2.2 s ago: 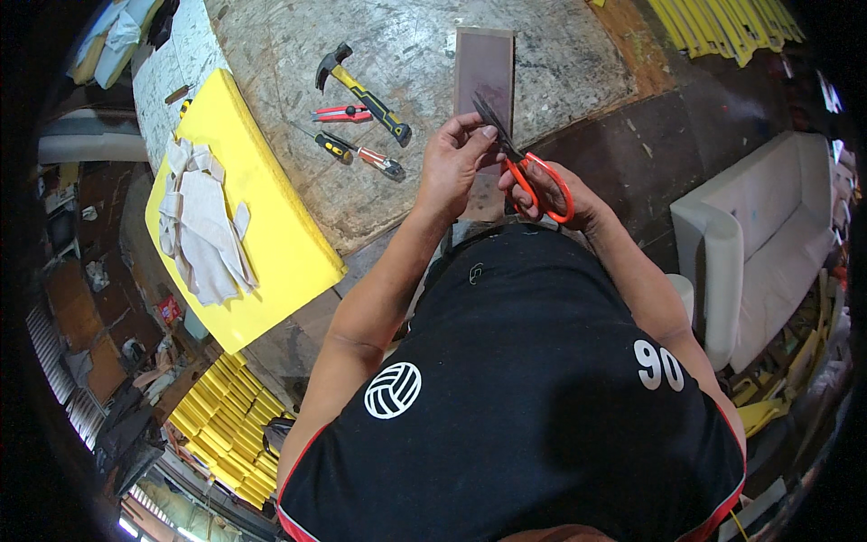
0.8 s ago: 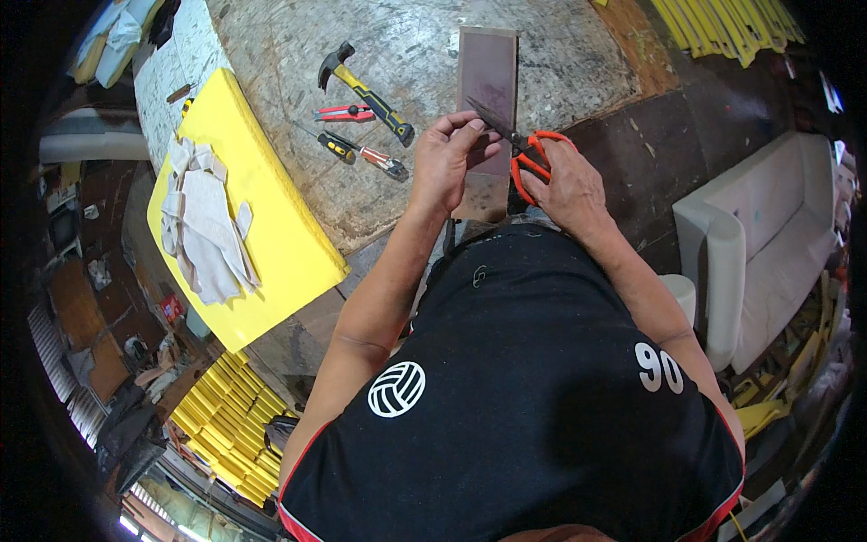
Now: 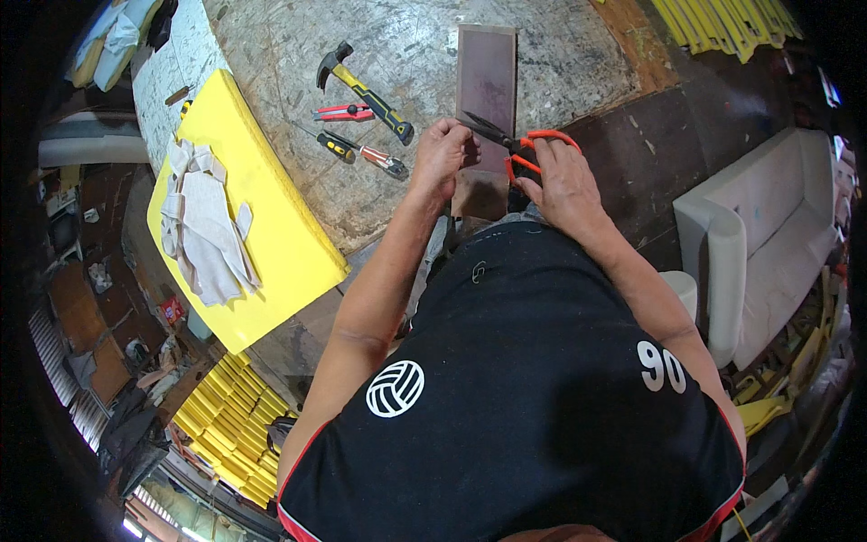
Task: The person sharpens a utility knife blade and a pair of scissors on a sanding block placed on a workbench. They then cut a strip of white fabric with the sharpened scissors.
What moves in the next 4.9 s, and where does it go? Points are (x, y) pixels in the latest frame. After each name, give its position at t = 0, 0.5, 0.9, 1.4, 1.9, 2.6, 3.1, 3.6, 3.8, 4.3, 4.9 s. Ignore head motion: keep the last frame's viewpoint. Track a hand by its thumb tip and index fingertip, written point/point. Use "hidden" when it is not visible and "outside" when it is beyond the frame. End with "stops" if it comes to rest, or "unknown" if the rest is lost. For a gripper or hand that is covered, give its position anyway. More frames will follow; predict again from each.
orange-handled scissors: (516, 145) (517, 146) (520, 145) (527, 142) (523, 154) (523, 160) (518, 165) (516, 171) (515, 171) (514, 173) (506, 168)
left hand: (469, 129)/(465, 132) (466, 121)/(464, 121) (470, 125)/(469, 131) (441, 112)/(450, 118) (488, 120)/(493, 119) (465, 105)/(477, 107) (474, 121)/(481, 119) (485, 124)/(497, 122) (481, 123)/(497, 120) (467, 122)/(492, 118) (459, 137)/(467, 136)
right hand: (527, 182)/(537, 139) (526, 180)/(538, 137) (532, 176)/(542, 137) (518, 165)/(529, 150) (541, 149)/(510, 184) (548, 150)/(513, 196) (526, 168)/(507, 187) (511, 192)/(507, 186) (510, 190)/(511, 190) (507, 192)/(510, 190) (505, 182)/(505, 184)

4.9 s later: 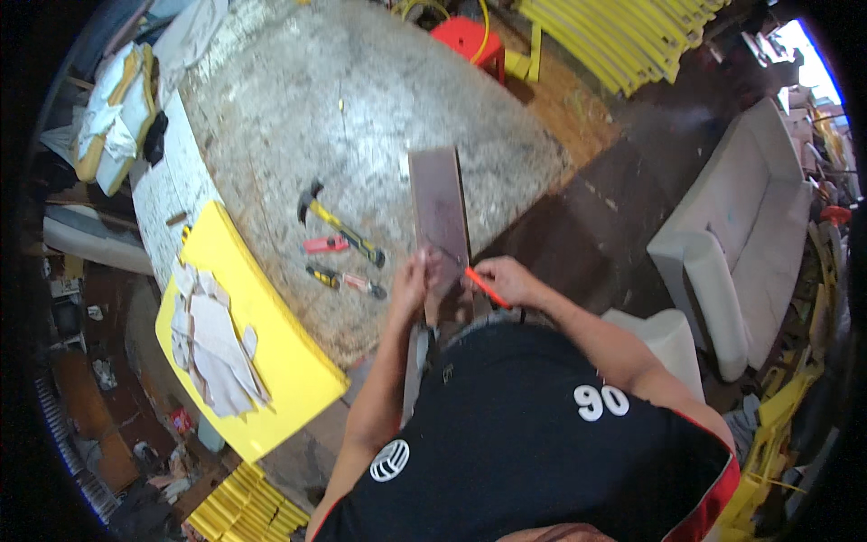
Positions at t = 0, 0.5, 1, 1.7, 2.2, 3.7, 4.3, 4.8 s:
orange-handled scissors: (469, 272) (476, 268) (460, 291) (389, 435) (345, 457) (227, 453) (154, 392) (153, 357)
left hand: (425, 253)/(434, 249) (467, 335)/(462, 332) (437, 387)/(435, 390) (447, 450)/(449, 448) (446, 444)/(450, 439) (261, 484)/(264, 481) (251, 452)/(254, 450) (199, 392)/(202, 396)
right hand: (470, 286)/(471, 287) (474, 282)/(483, 282) (459, 307)/(465, 297) (398, 447)/(401, 429) (350, 468)/(350, 451) (227, 458)/(232, 449) (155, 398)/(161, 391) (150, 361)/(159, 360)

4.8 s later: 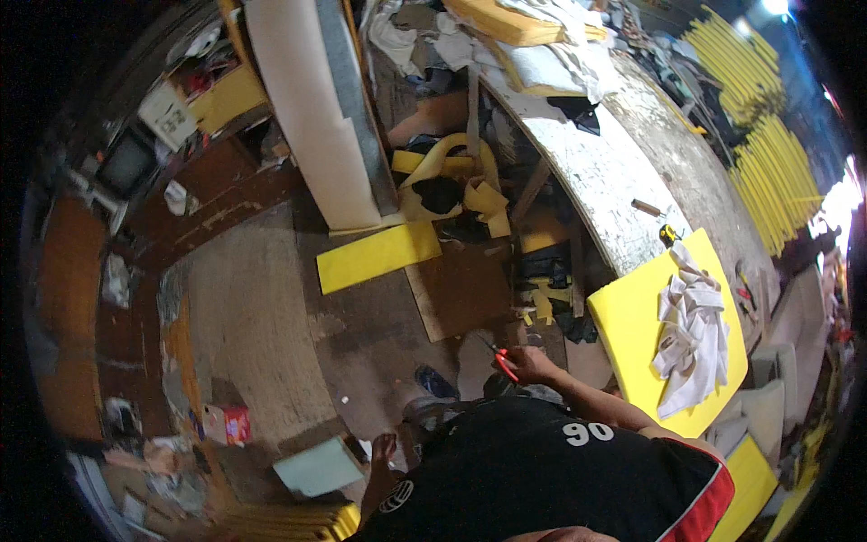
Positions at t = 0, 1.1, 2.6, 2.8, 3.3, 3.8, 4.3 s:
orange-handled scissors: (499, 354) (521, 168) (438, 231) (463, 207) (445, 116) (424, 111) (421, 108)
white fabric strip: (473, 111) (473, 111) (476, 106) (463, 111) (435, 96) (424, 85) (424, 87)
left hand: (399, 431)/(397, 438) (367, 258)/(369, 264) (467, 114)/(467, 119) (436, 126)/(440, 129) (400, 108)/(408, 112) (391, 94)/(399, 95) (391, 96)/(399, 96)
right hand: (497, 360)/(510, 364) (519, 167)/(523, 180) (437, 221)/(433, 242) (456, 198)/(458, 217) (439, 114)/(446, 126) (418, 105)/(425, 123) (415, 102)/(423, 121)

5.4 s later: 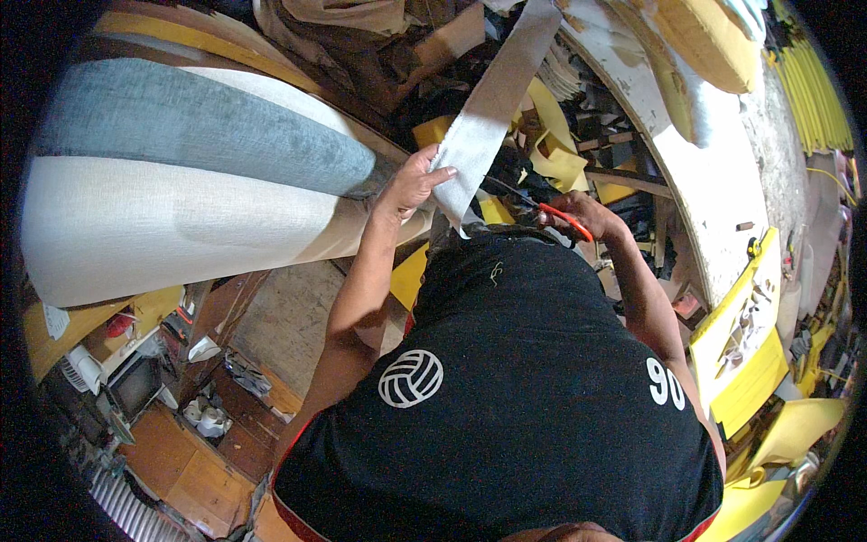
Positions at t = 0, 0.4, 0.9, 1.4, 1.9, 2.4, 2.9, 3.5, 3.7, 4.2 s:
orange-handled scissors: (540, 206) (539, 207) (540, 207) (544, 209) (552, 205) (586, 273) (579, 304) (589, 319) (592, 329) (598, 351)
white fabric strip: (494, 108) (496, 110) (496, 109) (496, 110) (492, 101) (499, 92) (527, 52) stops
left hand: (458, 172)/(462, 153) (459, 173)/(464, 154) (459, 173)/(464, 154) (459, 172)/(463, 154) (443, 178)/(446, 163) (438, 167)/(435, 158) (457, 182)/(453, 172) (497, 246)/(492, 238) (529, 256)/(523, 241) (542, 294)/(533, 283)
right hand: (539, 219)/(545, 224) (539, 218)/(551, 234) (541, 219)/(547, 227) (544, 221)/(560, 234) (552, 216)/(559, 220) (581, 273)/(588, 293) (577, 302)/(577, 318) (589, 321)/(583, 332) (589, 335)/(582, 341) (595, 355)/(592, 355)

